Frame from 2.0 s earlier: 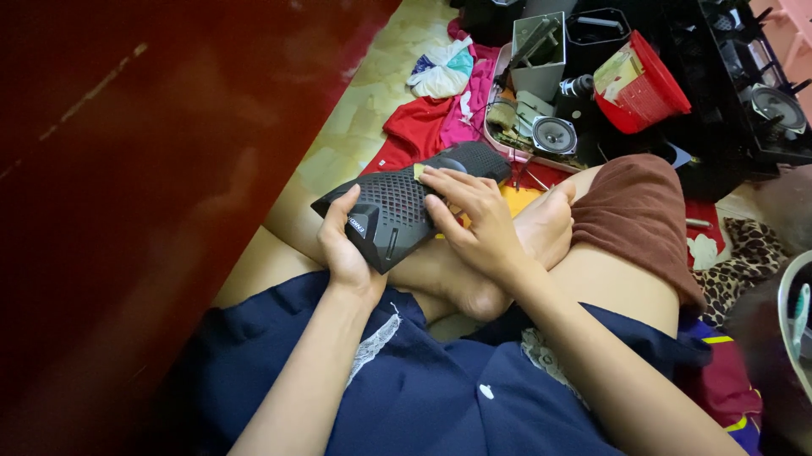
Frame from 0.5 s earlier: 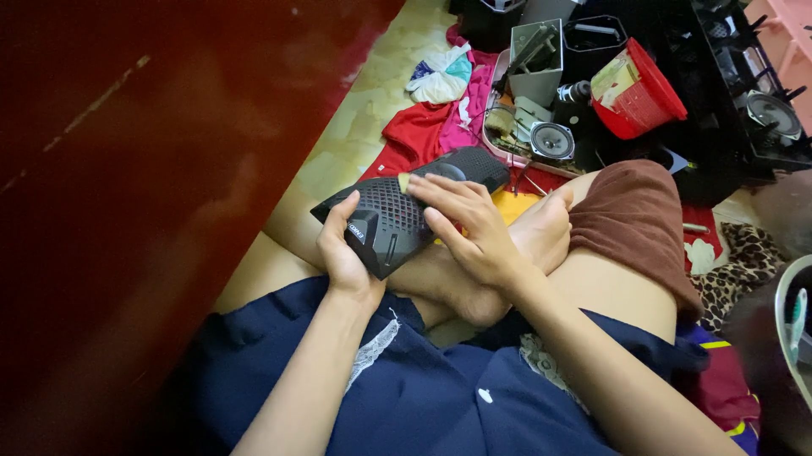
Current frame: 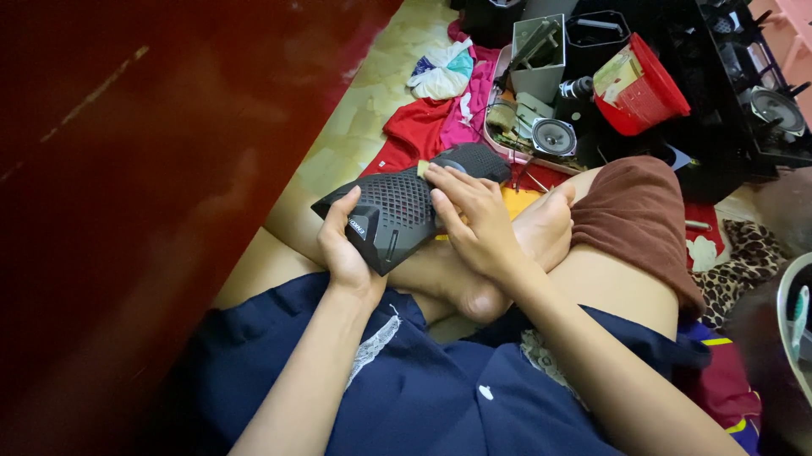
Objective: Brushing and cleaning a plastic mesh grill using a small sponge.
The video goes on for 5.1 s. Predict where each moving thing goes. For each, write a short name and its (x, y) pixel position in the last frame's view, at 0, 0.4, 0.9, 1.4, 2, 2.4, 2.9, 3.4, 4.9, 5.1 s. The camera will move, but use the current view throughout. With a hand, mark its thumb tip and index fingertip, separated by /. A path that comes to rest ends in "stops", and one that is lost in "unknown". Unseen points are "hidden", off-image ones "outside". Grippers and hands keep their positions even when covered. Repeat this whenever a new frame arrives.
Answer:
small yellow sponge: (424, 168) (425, 181) (388, 175) (380, 186) (400, 192) (415, 168) (440, 164) (439, 175) (429, 155) (429, 156)
left hand: (349, 188)/(362, 180) (349, 189)/(364, 182) (346, 190)/(366, 185) (341, 192)/(361, 187) (344, 190)/(361, 186) (350, 186)/(365, 183) (350, 189)/(364, 184) (351, 190)/(364, 181) (332, 186)/(363, 178) (339, 184)/(363, 175)
right hand: (436, 192)/(420, 171) (442, 197)/(421, 189) (411, 221)/(391, 177) (404, 240)/(384, 190) (420, 225)/(403, 201) (431, 195)/(414, 170) (436, 182)/(435, 163) (449, 181)/(438, 180) (444, 158)/(433, 175) (448, 149)/(438, 176)

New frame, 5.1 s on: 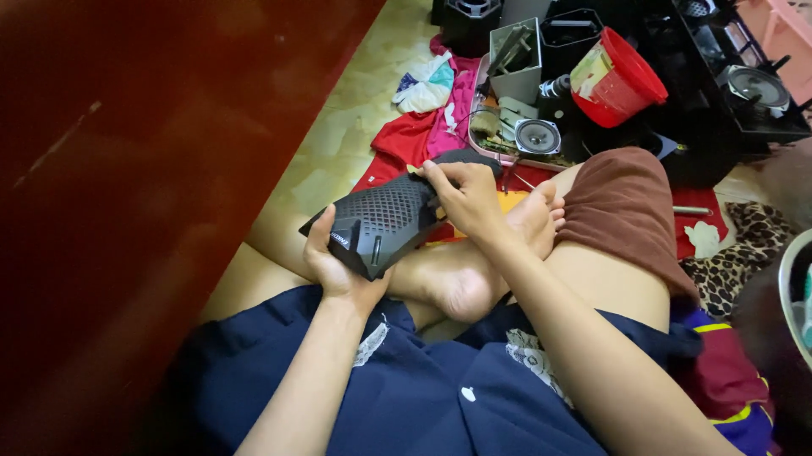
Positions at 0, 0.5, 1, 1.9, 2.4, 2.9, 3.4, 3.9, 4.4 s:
small yellow sponge: (414, 170) (413, 171) (410, 169) (404, 178) (395, 187) (435, 163) stops
right hand: (431, 162)/(424, 188) (428, 167)/(423, 183) (422, 173)/(415, 166) (419, 174)/(413, 171) (406, 189)/(403, 179) (440, 162)/(435, 180) (436, 165)/(438, 173) stops

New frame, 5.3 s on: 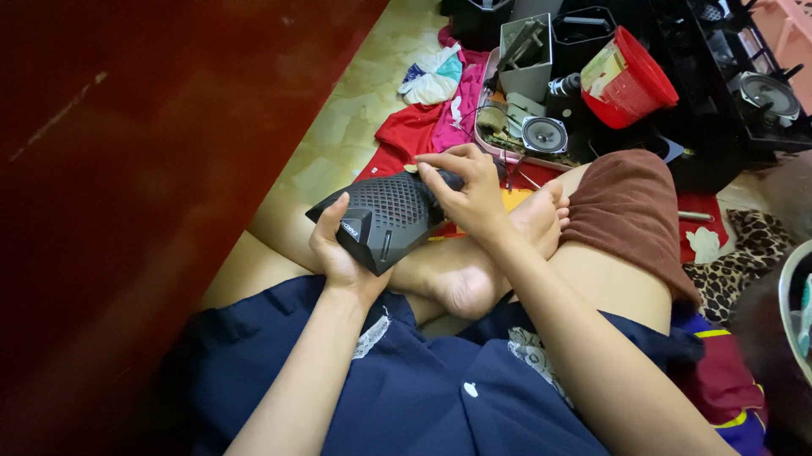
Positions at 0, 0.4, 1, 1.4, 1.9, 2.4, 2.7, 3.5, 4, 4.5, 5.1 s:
small yellow sponge: (411, 167) (412, 166) (416, 173) (427, 167) (420, 174) (412, 177) (424, 170) (408, 162) (408, 163) (399, 170) (422, 188)
right hand: (423, 170)/(418, 158) (427, 166)/(424, 156) (434, 156)/(428, 164) (436, 161)/(432, 167) (433, 167)/(429, 178) (420, 179)/(420, 186) (438, 163)/(434, 177) (427, 170)/(412, 162) (426, 172)/(411, 164) (416, 181)/(403, 171) (435, 202)/(426, 190)

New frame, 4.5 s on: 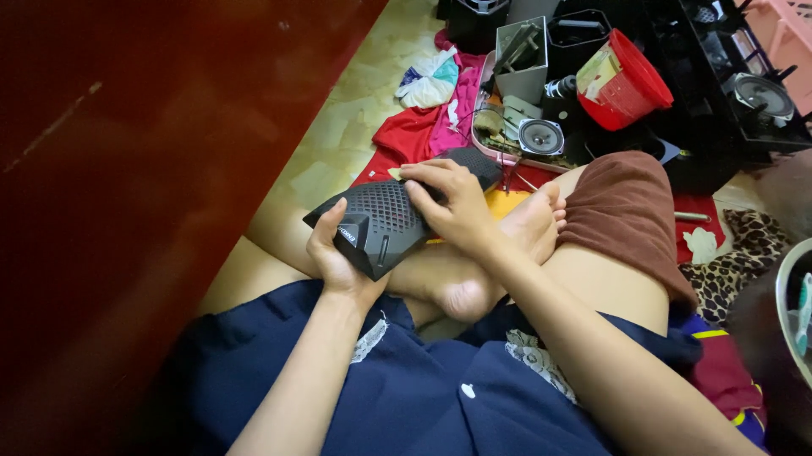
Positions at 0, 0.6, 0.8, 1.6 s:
small yellow sponge: (396, 174) (419, 191) (424, 189) (428, 191)
right hand: (413, 185)/(400, 175) (432, 205)/(423, 194) (433, 201)/(425, 196) (437, 208)/(432, 197)

